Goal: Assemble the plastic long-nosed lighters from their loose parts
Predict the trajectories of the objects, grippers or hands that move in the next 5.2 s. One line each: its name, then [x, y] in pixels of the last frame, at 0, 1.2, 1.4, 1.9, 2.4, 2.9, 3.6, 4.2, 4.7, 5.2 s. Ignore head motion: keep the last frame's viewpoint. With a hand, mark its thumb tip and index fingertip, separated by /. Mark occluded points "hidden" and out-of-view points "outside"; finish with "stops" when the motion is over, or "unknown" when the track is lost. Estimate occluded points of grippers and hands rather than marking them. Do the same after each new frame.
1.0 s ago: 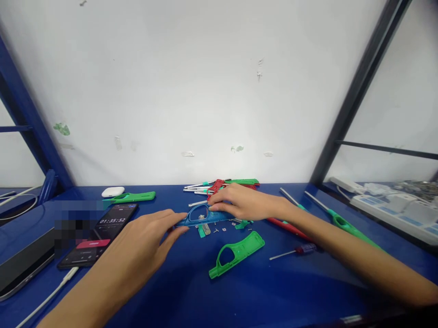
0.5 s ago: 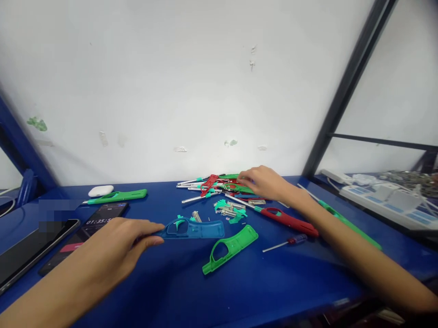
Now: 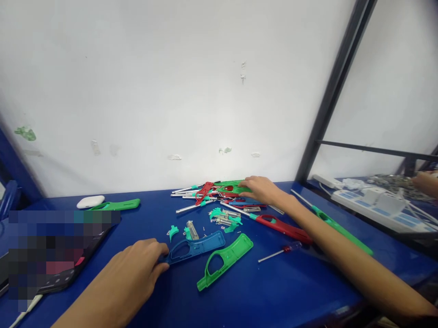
blue lighter casing half: hidden hidden hidden [234, 202] [234, 202] [235, 194] [217, 273] [238, 319] [237, 307] [237, 301]
green lighter casing half: [231, 187] [217, 190] [232, 186] stops
metal lighter nozzle tube with teal base: [191, 207] [191, 207] [191, 207] [191, 207] [191, 207] [191, 207] [191, 207] [191, 207] [191, 205] [211, 146]
left hand: [158, 261]/[166, 261] [175, 230]/[183, 208] [177, 232]/[183, 220] [177, 236]/[182, 231] [179, 236]/[182, 234] [181, 236]/[186, 226] [173, 252]/[182, 259] [176, 301]/[176, 325] [184, 307]/[185, 285] [197, 305]/[199, 278]
right hand: [241, 195]/[238, 187] [229, 197]/[224, 186] [238, 194]/[236, 185] [245, 205]/[241, 199] [244, 201]/[241, 195] [237, 190]/[235, 197] [226, 205]/[228, 208] [214, 203]/[210, 194] [202, 206]/[198, 198] [214, 158]/[211, 159]

